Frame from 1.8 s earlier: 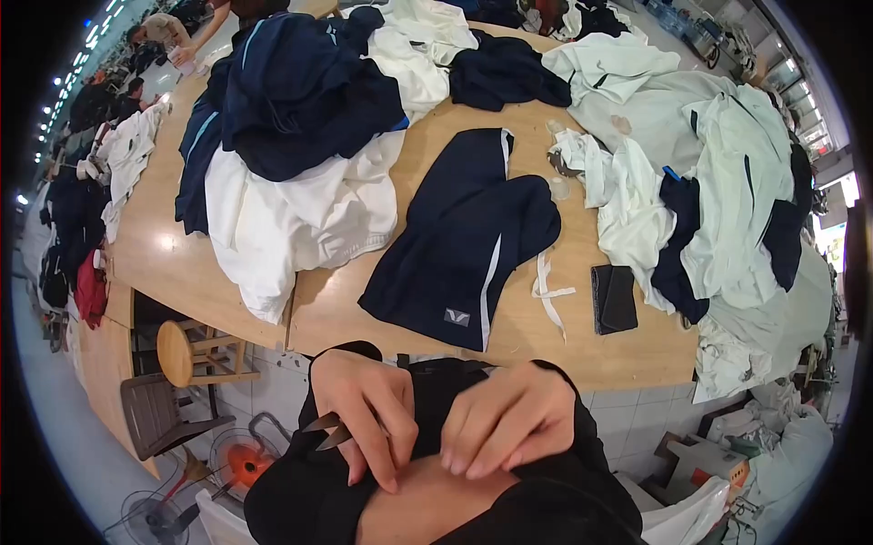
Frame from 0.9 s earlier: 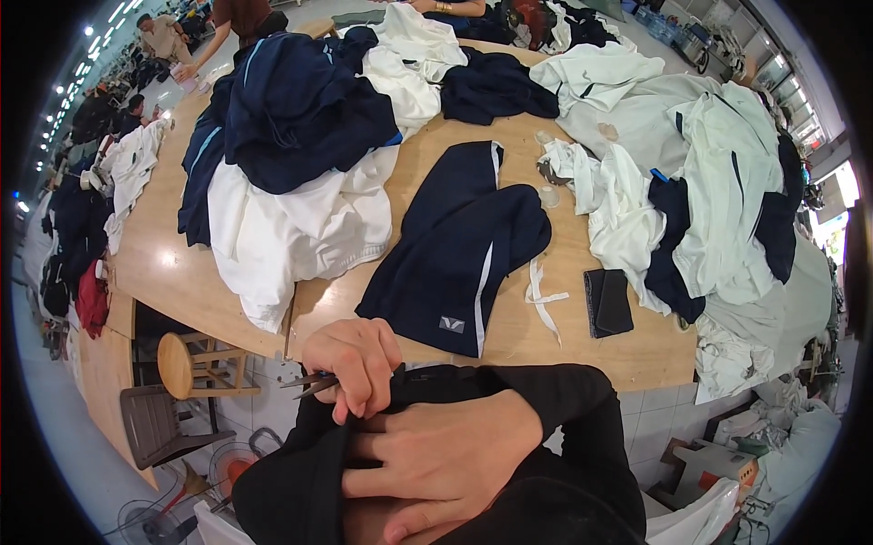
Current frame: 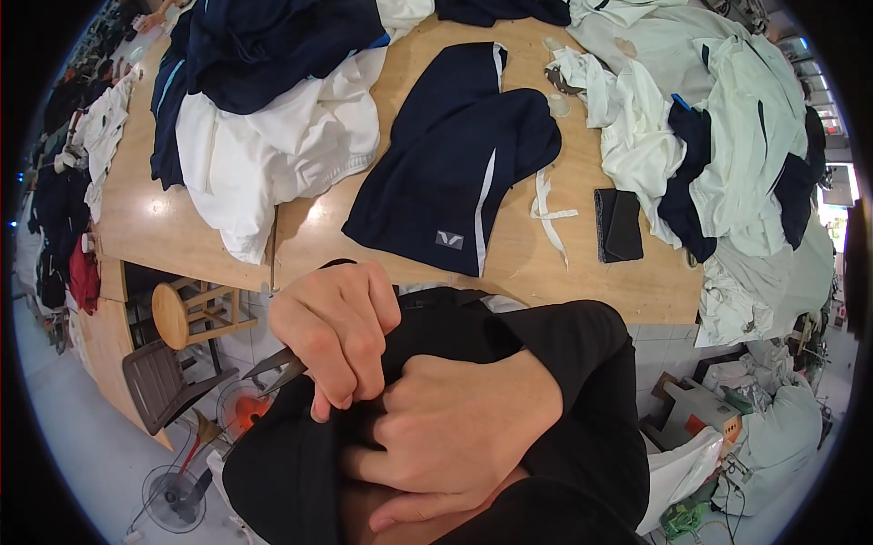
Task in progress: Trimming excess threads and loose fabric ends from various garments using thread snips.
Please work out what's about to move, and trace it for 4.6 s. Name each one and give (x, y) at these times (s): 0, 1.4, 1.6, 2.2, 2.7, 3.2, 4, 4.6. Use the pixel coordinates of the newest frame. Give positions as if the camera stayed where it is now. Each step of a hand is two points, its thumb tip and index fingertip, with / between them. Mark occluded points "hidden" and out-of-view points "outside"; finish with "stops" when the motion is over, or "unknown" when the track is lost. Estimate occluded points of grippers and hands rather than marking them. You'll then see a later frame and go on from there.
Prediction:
blue-handled thread snips: (277, 367) (278, 367) (285, 363) (282, 368) (279, 372) (289, 412) (514, 336) (604, 403)
right hand: (397, 509)/(387, 452) (371, 516)/(371, 450) (377, 511)/(397, 445) (380, 510)/(388, 448) (398, 522)/(385, 470) (506, 467)/(490, 453) (518, 324)/(544, 270) (565, 454)/(541, 446)

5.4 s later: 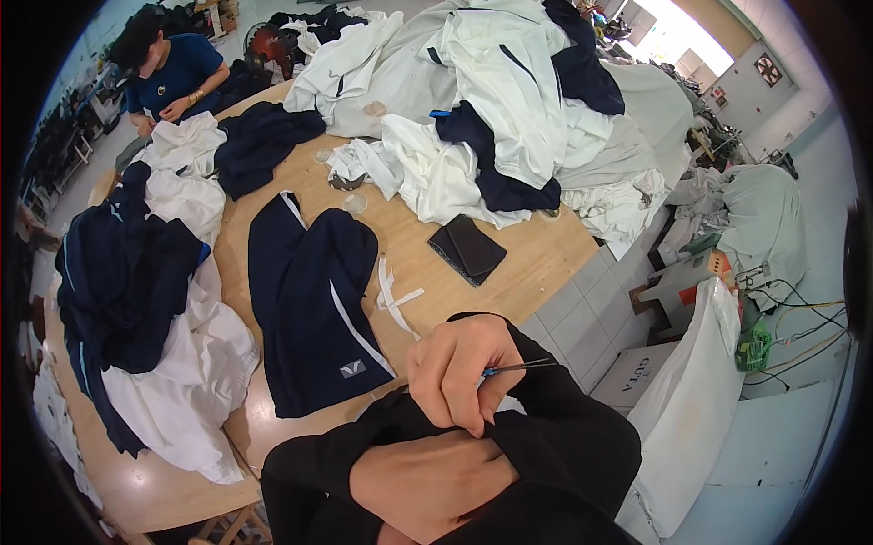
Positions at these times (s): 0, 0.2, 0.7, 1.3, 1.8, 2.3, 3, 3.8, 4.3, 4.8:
blue-handled thread snips: (510, 368) (505, 384) (510, 389) (457, 358) (430, 341) (426, 356) (405, 348) (397, 337) (407, 324) (372, 290)
left hand: (467, 511)/(501, 481) (470, 509)/(504, 483) (477, 505)/(508, 490) outside/(470, 519) (367, 435)/(363, 428) (361, 417)/(354, 415) (375, 391)/(364, 395) (303, 346)/(301, 350) (290, 371)/(286, 368) (316, 347)/(312, 342)
right hand: (497, 434)/(482, 428) (490, 444)/(475, 443) (502, 451)/(485, 451) (487, 450)/(479, 456) (400, 359)/(401, 358) (408, 367)/(412, 369) (386, 359)/(391, 360) (382, 343)/(383, 354) (389, 328)/(388, 338) (350, 303)/(357, 299)

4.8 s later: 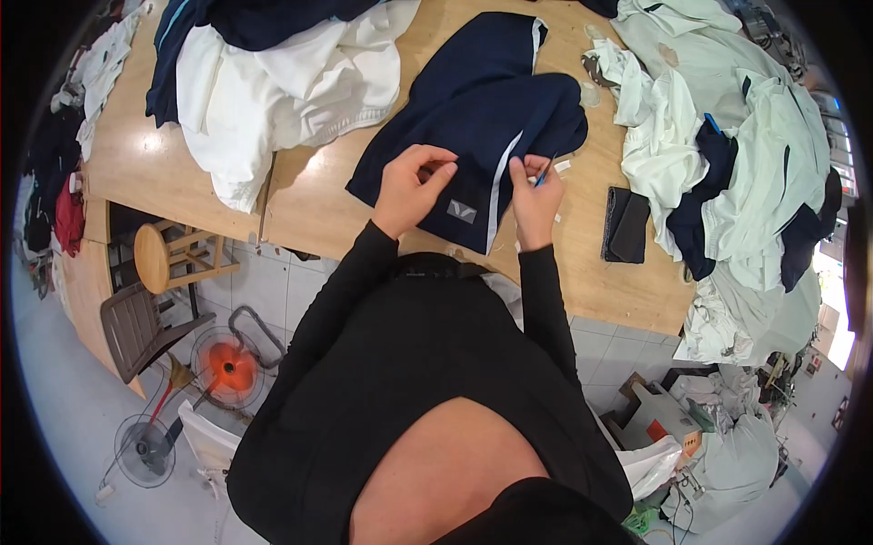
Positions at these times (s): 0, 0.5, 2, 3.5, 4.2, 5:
blue-handled thread snips: (543, 172) (522, 240) (538, 222) (506, 204) (543, 223) (608, 251)
navy shorts with white stripes: (471, 129) (471, 138) (468, 144) (473, 139) (473, 142) (470, 177)
left hand: (450, 166)/(450, 157) (477, 177)/(486, 170) (496, 209)/(494, 202) (486, 200)/(483, 197) (491, 205)/(485, 202) (384, 228)/(385, 224)
right hand: (514, 160)/(522, 163) (493, 239)/(499, 236) (512, 215)/(520, 223) (500, 208)/(514, 202) (532, 221)/(547, 225) (598, 240)/(601, 242)

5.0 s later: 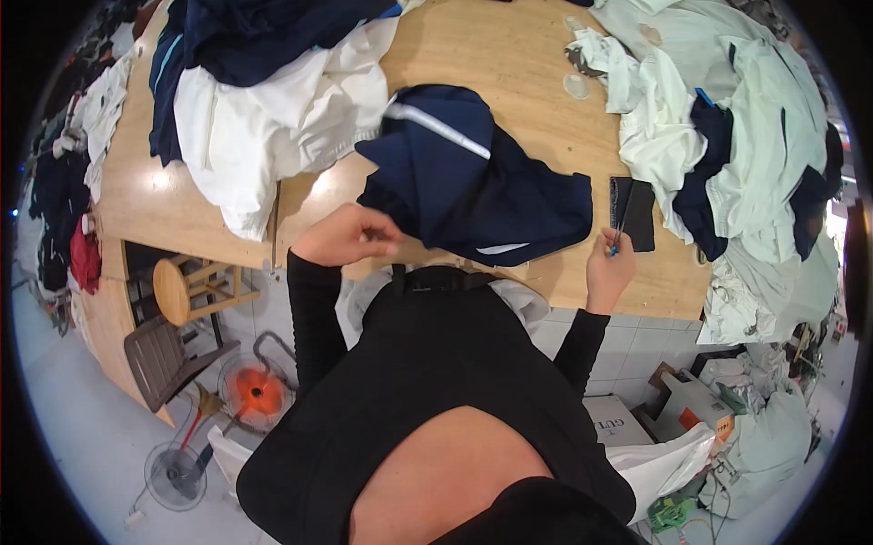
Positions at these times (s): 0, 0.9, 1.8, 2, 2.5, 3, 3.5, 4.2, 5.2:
blue-handled thread snips: (615, 243) (622, 210) (611, 209) (566, 193) (544, 185) (541, 169) (568, 182) (589, 205) (661, 221)
navy shorts with white stripes: (471, 184) (460, 195) (455, 198) (445, 196) (437, 194) (436, 194) (440, 194) stops
left hand: (390, 242)/(391, 238) (326, 166)/(339, 166) (360, 160)/(349, 148) (453, 201)/(450, 169) (439, 200)/(454, 182) (438, 199)/(455, 182) unknown
right hand: (603, 232)/(608, 234) (600, 191)/(603, 185) (572, 211)/(567, 210) (559, 190)/(569, 195) (523, 179)/(533, 174) (532, 169)/(542, 168) (554, 165)/(562, 174) (572, 183)/(584, 191) (650, 217)/(642, 208)

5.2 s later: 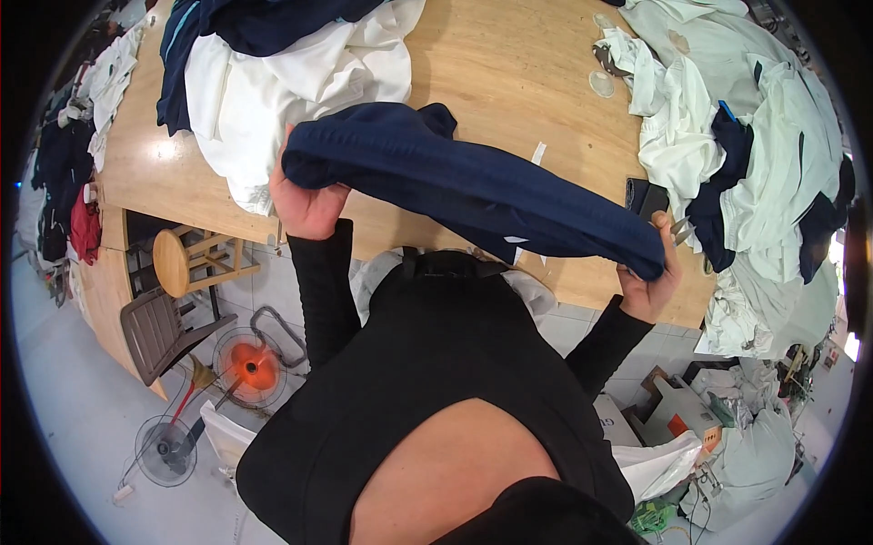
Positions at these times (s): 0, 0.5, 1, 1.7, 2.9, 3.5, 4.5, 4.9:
blue-handled thread snips: (679, 232) (691, 240) (611, 212) (477, 211) (537, 190) (508, 197) (662, 236) (590, 235)
navy shorts with white stripes: (471, 184) (475, 191) (468, 176) (463, 166) (459, 188) (455, 182) (496, 186) (476, 168)
left hand: (285, 134)/(311, 119) (276, 151)/(294, 134) (367, 139)/(380, 137) (444, 209)/(439, 184) (464, 235)/(449, 235) (421, 202)/(430, 180) (339, 160)/(345, 140) (418, 189)/(415, 185)
right hand: (668, 226)/(662, 216) (680, 230)/(678, 220) (594, 206)/(590, 202) (468, 210)/(473, 196) (509, 182)/(509, 193) (484, 200)/(507, 187) (652, 210)/(662, 206) (571, 211)/(582, 201)

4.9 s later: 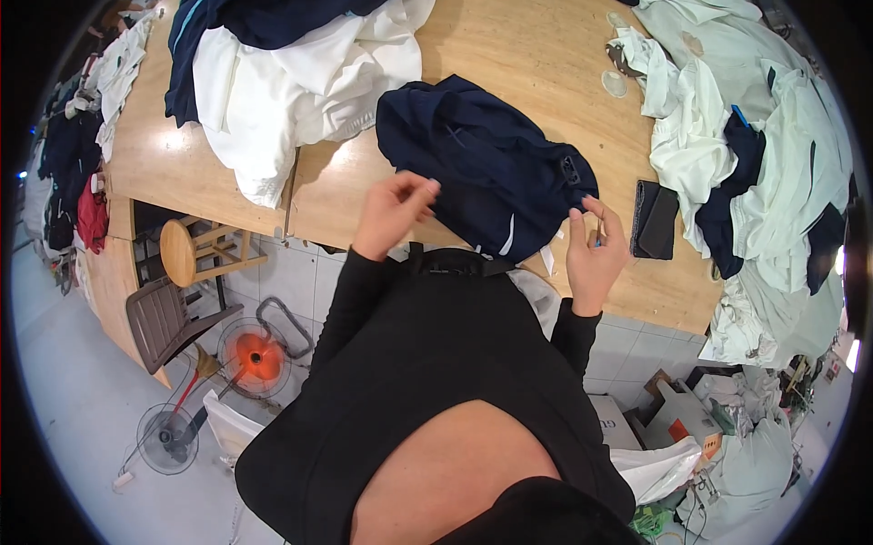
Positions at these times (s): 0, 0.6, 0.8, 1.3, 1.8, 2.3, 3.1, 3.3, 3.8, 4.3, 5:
blue-handled thread snips: (597, 237) (530, 198) (539, 208) (540, 215) (556, 252) (497, 274) (522, 246) (542, 226) (539, 221) (529, 233) (522, 229)
navy shorts with white stripes: (484, 166) (481, 159) (481, 159) (469, 160) (467, 159) (464, 155) (460, 150) stops
left hand: (426, 186)/(422, 182) (465, 183)/(469, 178) (468, 178)/(476, 176) (436, 183)/(448, 139) (454, 206)/(429, 130) (451, 198)/(420, 128) (474, 214)/(477, 169) (474, 211)/(474, 167) (471, 205)/(467, 146) (474, 199)/(453, 147) (476, 195)/(473, 185)
right hand: (579, 212)/(590, 203) (525, 195)/(534, 188) (515, 205)/(522, 197) (508, 205)/(508, 184) (513, 230)/(525, 223) (468, 256)/(457, 249) (494, 202)/(494, 189) (515, 192)/(521, 195) (506, 192)/(512, 189) (501, 198)/(500, 179) (500, 206)/(499, 194)

